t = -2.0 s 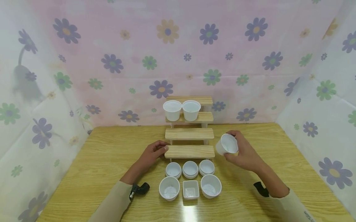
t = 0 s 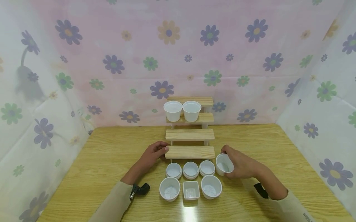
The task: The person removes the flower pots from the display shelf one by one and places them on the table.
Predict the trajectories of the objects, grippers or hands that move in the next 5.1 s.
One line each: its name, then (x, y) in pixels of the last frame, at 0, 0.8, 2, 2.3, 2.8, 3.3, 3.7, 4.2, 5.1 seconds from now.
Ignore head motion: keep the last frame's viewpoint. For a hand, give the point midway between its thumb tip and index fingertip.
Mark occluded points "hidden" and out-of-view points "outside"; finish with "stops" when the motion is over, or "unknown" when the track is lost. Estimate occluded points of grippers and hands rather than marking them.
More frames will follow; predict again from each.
right hand: (219, 165) (216, 161) (213, 127) (209, 117) (198, 105) (189, 99) (185, 104) (185, 108) (190, 109)

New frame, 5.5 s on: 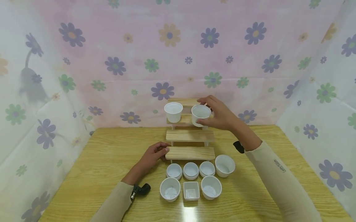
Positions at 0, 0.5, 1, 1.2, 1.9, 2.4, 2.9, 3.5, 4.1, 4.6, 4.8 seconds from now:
white round plastic pot: (201, 115) (206, 119) (214, 124) (219, 127) (226, 135) (233, 141) (241, 148) (245, 158) (243, 165) stops
right hand: (194, 112) (200, 116) (209, 120) (213, 123) (221, 132) (226, 138) (233, 144) (238, 157) (236, 166) (232, 164) (229, 160)

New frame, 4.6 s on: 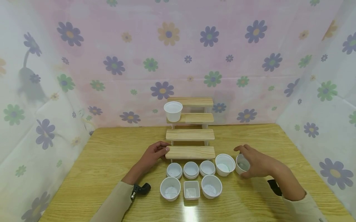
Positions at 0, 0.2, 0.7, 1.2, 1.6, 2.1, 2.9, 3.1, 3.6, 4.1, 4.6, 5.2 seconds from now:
right hand: (232, 163) (229, 159) (228, 146) (223, 135) (216, 129) (206, 124) (186, 114) (182, 111) (173, 108) (168, 107) (167, 108) (171, 107)

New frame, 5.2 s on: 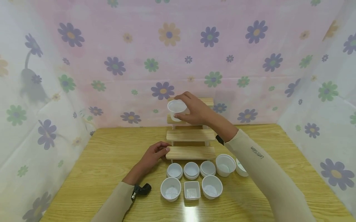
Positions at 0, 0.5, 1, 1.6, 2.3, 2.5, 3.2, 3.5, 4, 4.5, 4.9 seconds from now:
white round plastic pot: (177, 110) (187, 113) (192, 120) (200, 127) (214, 136) (217, 139) (230, 142) (237, 143) (248, 146) (257, 148) (263, 149)
right hand: (171, 107) (181, 109) (186, 117) (193, 124) (208, 135) (210, 138) (223, 140) (230, 141) (241, 144) (250, 147) (255, 148)

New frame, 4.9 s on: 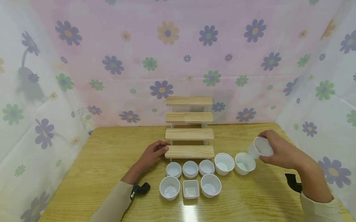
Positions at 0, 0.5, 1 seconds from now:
white round plastic pot: (261, 148) (265, 152) (267, 155)
right hand: (254, 147) (259, 151) (263, 155)

